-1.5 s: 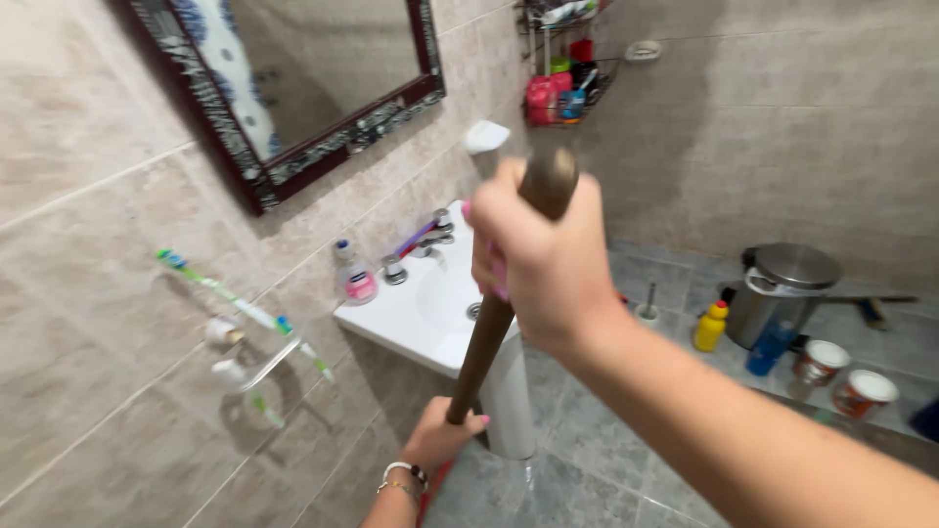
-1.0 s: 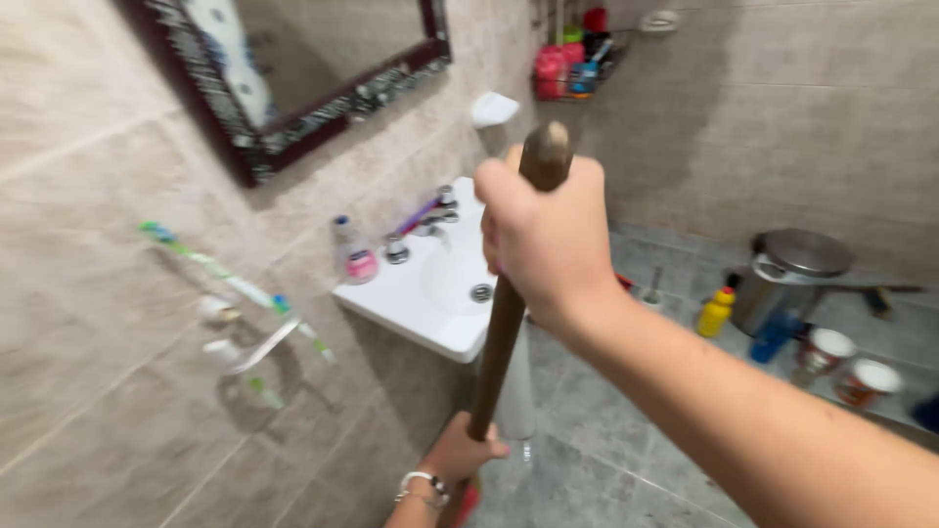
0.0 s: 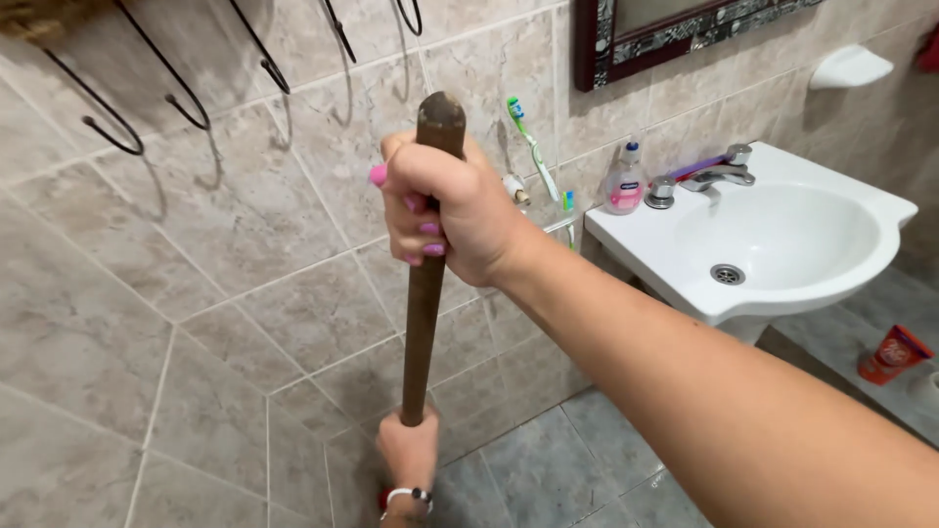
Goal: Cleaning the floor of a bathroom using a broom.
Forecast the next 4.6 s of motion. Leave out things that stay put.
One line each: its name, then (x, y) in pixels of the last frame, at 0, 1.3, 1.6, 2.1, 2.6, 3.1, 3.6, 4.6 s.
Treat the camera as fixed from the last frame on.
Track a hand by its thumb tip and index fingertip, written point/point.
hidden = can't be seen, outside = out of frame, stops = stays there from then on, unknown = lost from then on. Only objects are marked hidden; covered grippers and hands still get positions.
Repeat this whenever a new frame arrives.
wooden-handled broom with red head: (420, 345) outside outside outside (682, 519) outside hidden hidden
left hand: (428, 405)/(420, 421) (862, 462)/(830, 447) (754, 428)/(735, 420) (820, 506)/(781, 503) (566, 521)/outside outside outside outside

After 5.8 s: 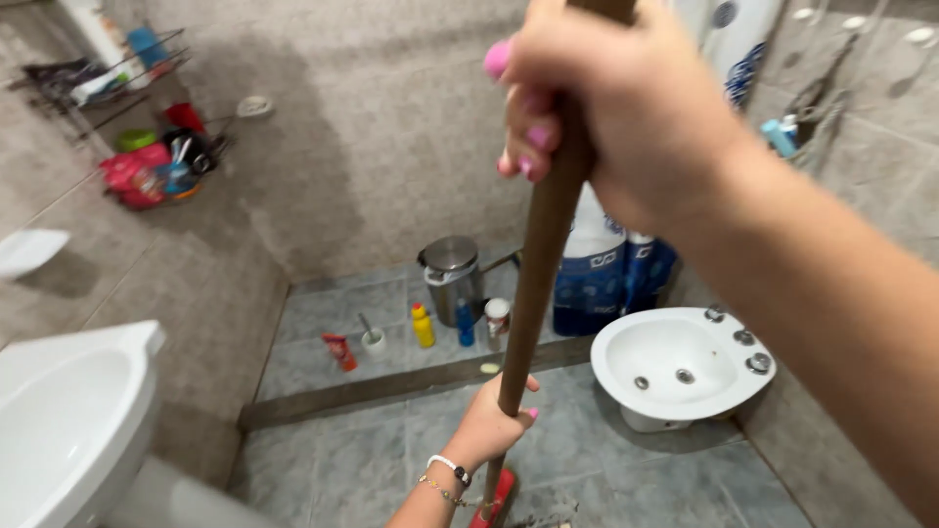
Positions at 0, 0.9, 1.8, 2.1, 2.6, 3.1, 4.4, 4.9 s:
wooden-handled broom with red head: (528, 320) (568, 296) (617, 333) (582, 344) (474, 375) outside outside outside
left hand: (532, 412)/(529, 388) (564, 376)/(547, 393) (609, 425)/(585, 428) (574, 447)/(550, 449) (503, 436)/(486, 458) outside outside outside
right hand: (504, 53)/(526, 90) (598, 67)/(626, 109) (629, 156)/(670, 195) (600, 140)/(645, 185) (342, 157)/(383, 210) outside outside outside

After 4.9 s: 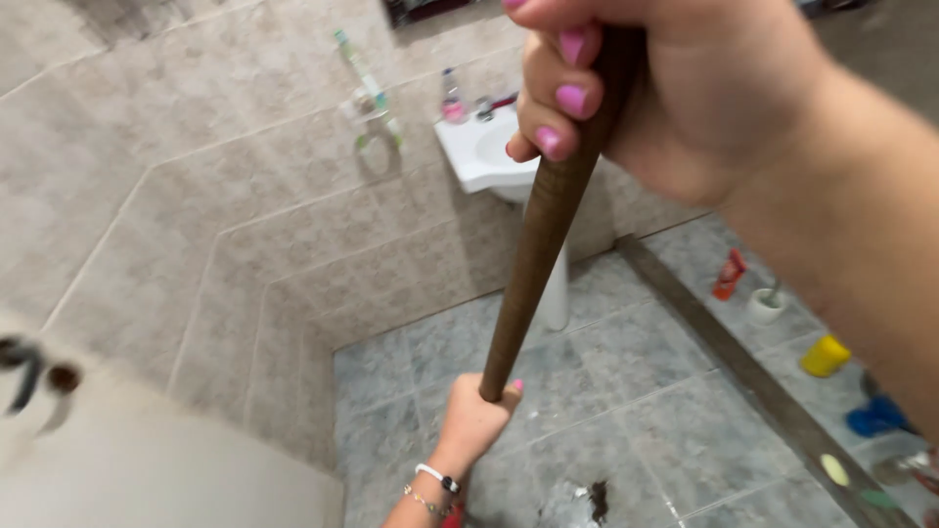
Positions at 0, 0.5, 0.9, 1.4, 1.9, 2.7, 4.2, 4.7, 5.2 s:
wooden-handled broom with red head: (522, 301) (452, 375) (488, 355) (615, 233) (640, 229) (521, 224) outside outside outside
left hand: (518, 385)/(498, 409) (459, 452)/(441, 470) (479, 424)/(466, 444) (601, 351)/(596, 367) (599, 361)/(599, 380) (523, 336)/(525, 356) outside outside outside
right hand: outside/(591, 53) (462, 230)/(509, 237) (554, 203)/(592, 198) outside outside outside/(536, 9) unknown

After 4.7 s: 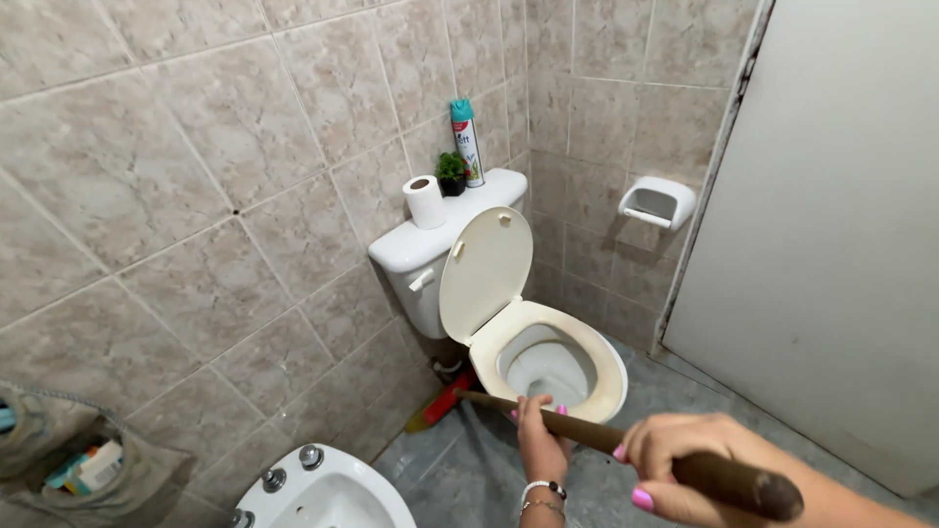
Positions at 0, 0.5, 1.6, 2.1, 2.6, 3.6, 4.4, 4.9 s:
wooden-handled broom with red head: (569, 427) (640, 433) outside outside outside outside (709, 114) (658, 146)
left hand: (559, 407)/(549, 400) (625, 429)/(606, 427) outside outside outside (867, 183)/(850, 176) (653, 193)/(658, 191) (617, 216)/(615, 212)
right hand: (635, 495)/(675, 496) (731, 412)/(752, 443) unknown

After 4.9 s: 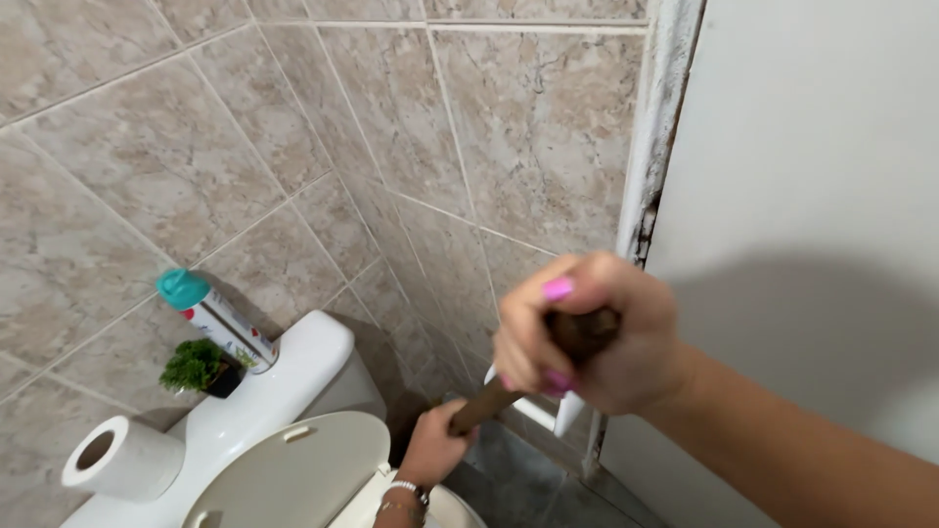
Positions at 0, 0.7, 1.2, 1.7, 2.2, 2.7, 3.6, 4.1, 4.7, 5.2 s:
wooden-handled broom with red head: (484, 403) (517, 379) (627, 411) (577, 415) (467, 400) outside outside outside outside outside
left hand: (474, 428)/(474, 416) (532, 421)/(512, 441) (602, 454)/(589, 479) (541, 416)/(529, 416) (474, 409)/(467, 410) outside outside outside outside outside
right hand: (568, 285)/(576, 366) (512, 151)/(563, 276) unknown

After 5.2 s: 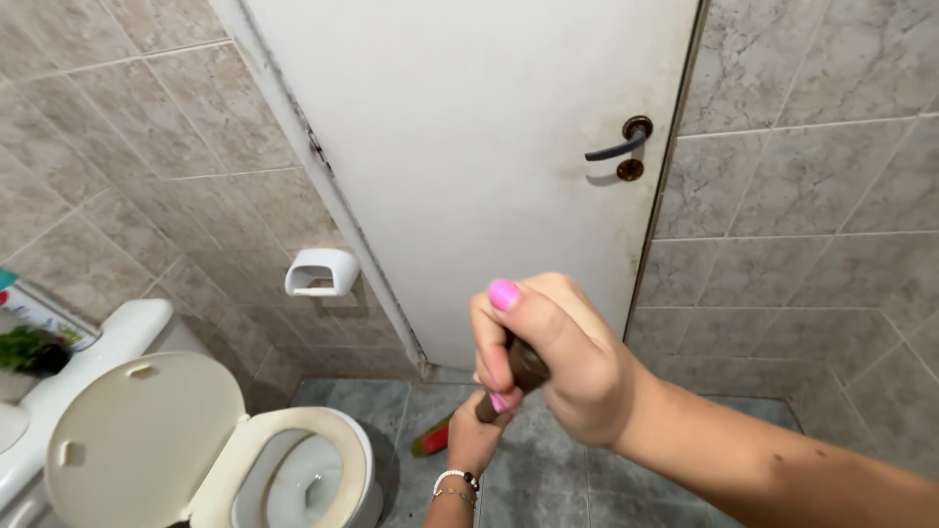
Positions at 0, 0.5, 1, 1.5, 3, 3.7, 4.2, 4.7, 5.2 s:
wooden-handled broom with red head: (490, 406) (522, 430) outside outside (321, 525) outside outside outside (500, 494)
left hand: (515, 406)/(502, 399) (546, 470)/(523, 492) (439, 498)/(420, 496) outside outside outside outside (483, 521)/outside (530, 512)/outside
right hand: (503, 293)/(512, 382) (553, 133)/(538, 357) outside (371, 493)/outside (150, 353)/(189, 485) outside unknown

